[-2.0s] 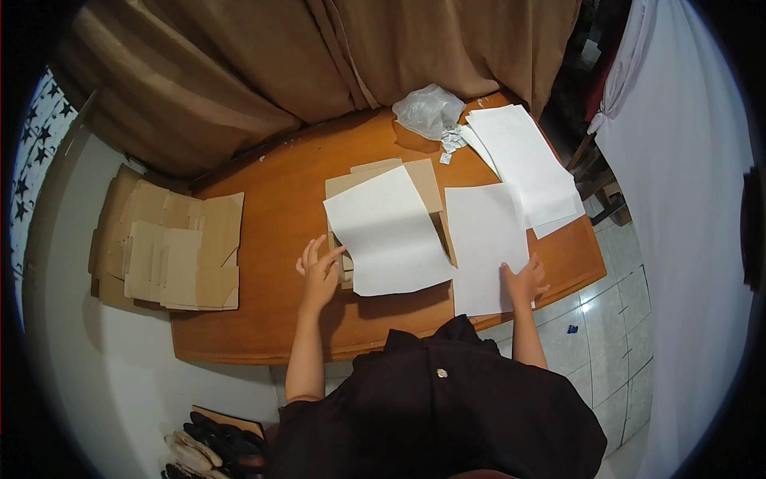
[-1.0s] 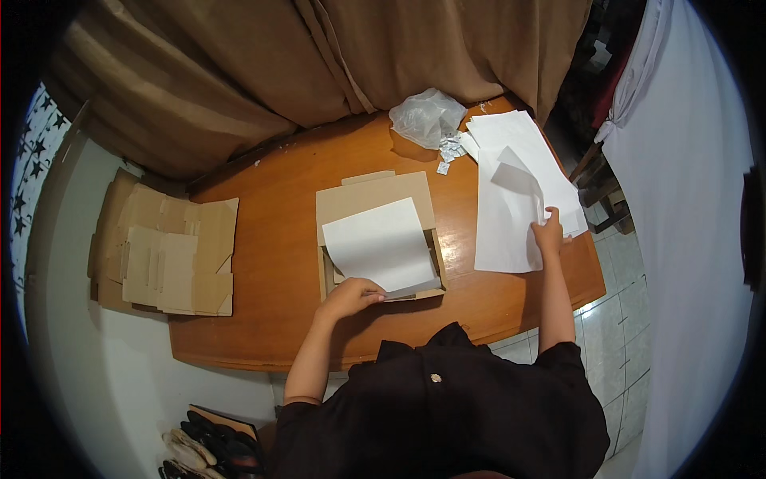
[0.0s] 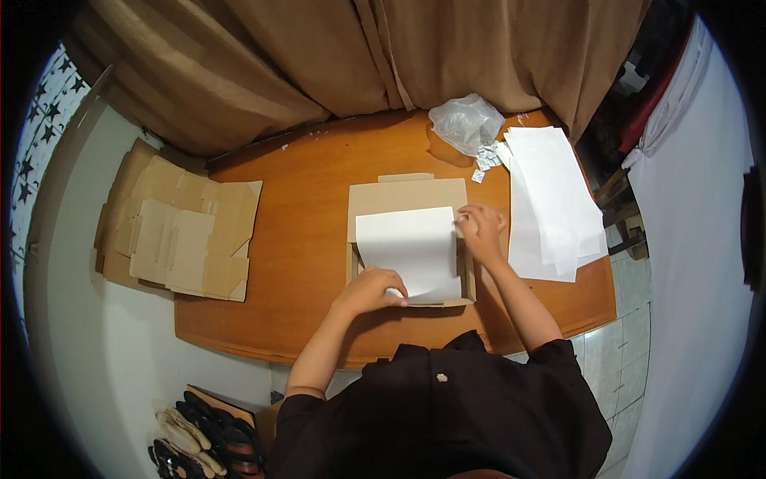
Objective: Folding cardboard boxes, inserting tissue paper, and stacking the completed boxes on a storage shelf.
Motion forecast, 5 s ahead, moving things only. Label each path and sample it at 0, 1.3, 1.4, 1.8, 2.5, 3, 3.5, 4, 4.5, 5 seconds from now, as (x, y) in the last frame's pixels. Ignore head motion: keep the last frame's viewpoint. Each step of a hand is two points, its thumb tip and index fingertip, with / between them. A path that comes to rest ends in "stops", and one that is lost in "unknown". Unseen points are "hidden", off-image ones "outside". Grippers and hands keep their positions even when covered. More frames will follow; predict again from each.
brown cardboard shoe box: (409, 243) (409, 243) (409, 243) (409, 243) (409, 243) (410, 246) (411, 271) (418, 269) stops
white tissue paper sheet: (408, 254) (414, 260) (414, 260) (414, 266) (408, 279) (410, 279) hidden hidden hidden hidden
small silica gel packet: (478, 176) (492, 235) (492, 234) (482, 241) (414, 280) (414, 280) hidden hidden hidden hidden
left hand: (405, 305)/(402, 296) (397, 246)/(391, 218) (395, 252)/(390, 225) (393, 246)/(391, 235) (382, 287)/(383, 276) (372, 308)/(366, 299) (361, 290)/(324, 255) (387, 298)/(366, 276) (378, 294)/(373, 273) (413, 300)/(418, 289)
right hand: (458, 224)/(458, 218) (485, 236)/(487, 236) (484, 233)/(486, 233) (474, 240)/(477, 240) (427, 260)/(434, 241) (467, 209)/(479, 194) (450, 280)/(475, 243) (450, 300)/(481, 267) (467, 299)/(472, 281) (467, 296)/(467, 283)

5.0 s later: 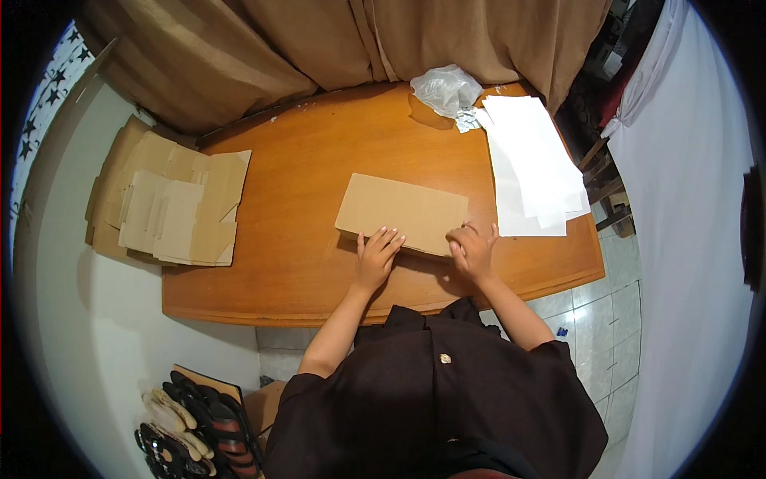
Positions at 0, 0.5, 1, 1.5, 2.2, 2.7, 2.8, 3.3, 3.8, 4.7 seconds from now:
brown cardboard shoe box: (402, 216) (401, 217) (308, 255) outside hidden hidden hidden hidden hidden hidden
left hand: (397, 251)/(402, 240) (391, 249)/(388, 235) (309, 297)/(279, 284) outside unknown
right hand: (451, 245)/(450, 232) (456, 225)/(456, 217) (378, 297)/(370, 253) outside/(288, 477) unknown

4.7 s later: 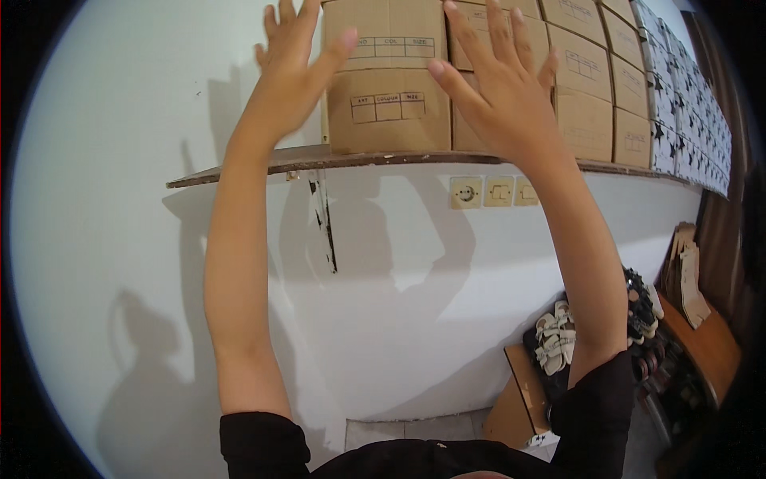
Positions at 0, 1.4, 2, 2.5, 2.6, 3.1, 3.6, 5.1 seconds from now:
brown cardboard shoe box: (692, 285) (692, 285) (692, 285) (692, 285) (692, 285) (691, 291) (701, 285) (724, 335)
left hand: (354, 38)/outside (630, 455)/(641, 441) (689, 379)/(694, 369) (685, 364)/(689, 353) (687, 356)/(691, 347) (686, 340)/(687, 331) (699, 295)/(699, 295) (706, 345)/(702, 354)

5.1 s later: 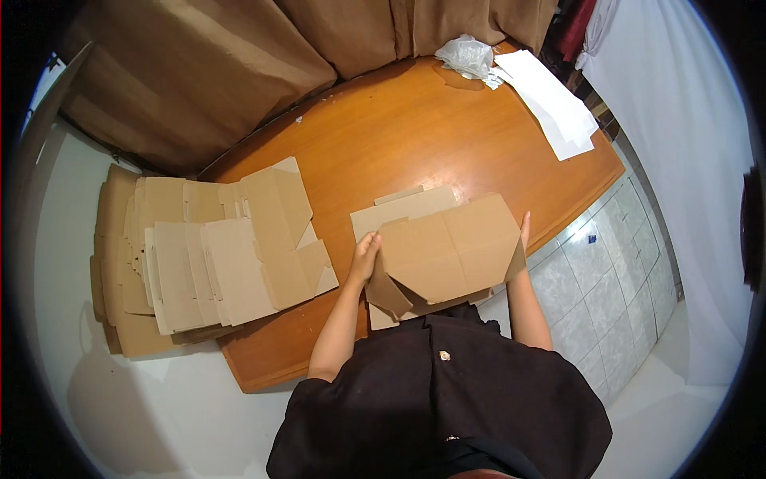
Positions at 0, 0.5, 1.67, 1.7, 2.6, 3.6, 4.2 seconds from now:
brown cardboard shoe box: (438, 254) (425, 252) (431, 263) (436, 263) (427, 240) (424, 231) (424, 232)
left hand: (380, 236)/(387, 234) (348, 208)/(366, 206) (365, 222)/(375, 229) (367, 224)/(374, 231) (380, 256)/(377, 230) (383, 252)/(363, 223) (391, 257)/(384, 233)
right hand: (527, 215)/(495, 208) (492, 206)/(473, 209) (501, 210)/(491, 222) (501, 213)/(494, 223) (485, 221)/(492, 197) (488, 215)/(476, 190) (481, 215)/(494, 186)

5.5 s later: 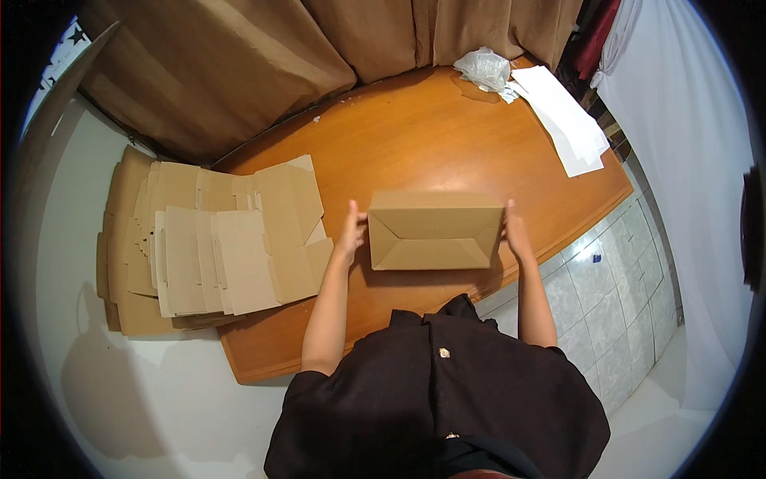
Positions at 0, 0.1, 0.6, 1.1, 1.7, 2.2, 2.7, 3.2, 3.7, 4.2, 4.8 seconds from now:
white tissue paper sheet: (573, 138) (573, 138) (573, 138) (573, 138) (575, 140) (592, 162) (564, 173) (514, 178) (511, 171) (498, 178) (509, 183)
brown cardboard shoe box: (434, 230) (437, 212) (448, 207) (470, 193) (484, 167) (491, 161) stops
left hand: (358, 207)/(365, 218) (337, 196)/(356, 200) (410, 249)/(396, 227) (439, 232)/(436, 214) (465, 202)/(453, 185) (561, 190)/(553, 181) (518, 182)/(513, 176) (462, 206)/(449, 201) (509, 192)/(512, 177) (503, 207)/(507, 198) (506, 215)/(499, 210)
right hand: (516, 202)/(497, 224) (539, 197)/(510, 215) (509, 227)/(511, 223) (526, 212)/(527, 209) (562, 188)/(566, 181) (579, 195)/(576, 196) (572, 206)/(570, 198) (536, 201)/(541, 179) (533, 196)/(534, 176) (546, 189)/(544, 182) (512, 120)/(511, 112)

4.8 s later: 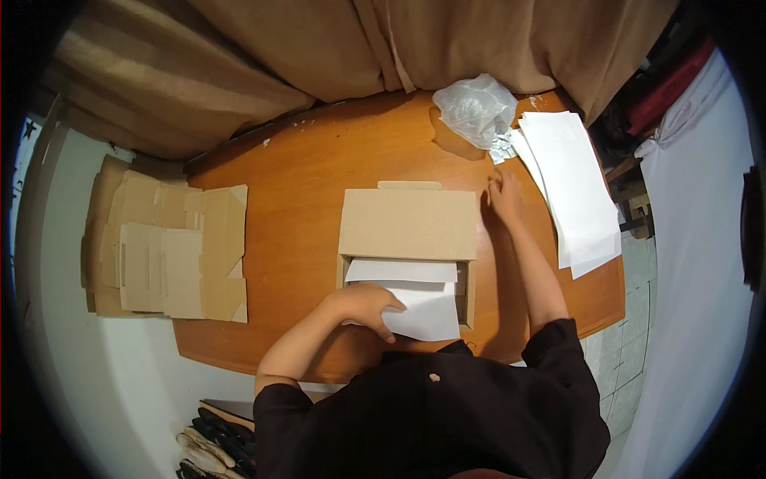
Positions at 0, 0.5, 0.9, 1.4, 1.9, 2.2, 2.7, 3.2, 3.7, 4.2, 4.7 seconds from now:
white tissue paper sheet: (409, 298) (403, 282) (412, 294) (410, 297) (409, 287) (404, 294) (408, 293) hidden hidden hidden hidden
brown cardboard shoe box: (406, 260) (406, 260) (406, 260) (406, 260) (406, 260) (406, 260) (406, 260) (405, 298) (408, 282) stops
small silica gel packet: (498, 157) (491, 180) (503, 216) (437, 300) (424, 248) (403, 284) (403, 284) hidden hidden hidden hidden
left hand: (395, 329)/(402, 312) (396, 285)/(393, 283) (403, 307)/(404, 302) (392, 323)/(392, 319) (390, 268)/(398, 253) (381, 271)/(383, 257) (333, 306)/(320, 288) (364, 305)/(317, 265) (376, 303)/(356, 282) (392, 318)/(380, 299) (404, 316)/(404, 303)
right hand: (491, 184)/(496, 171) (494, 187)/(494, 179) (512, 220)/(509, 209) (452, 287)/(440, 291) (444, 265)/(433, 258) (426, 278)/(418, 267) (481, 211)/(495, 198) (446, 301)/(493, 265) (442, 314)/(458, 300) (446, 326)/(453, 308) (488, 261)/(492, 246)

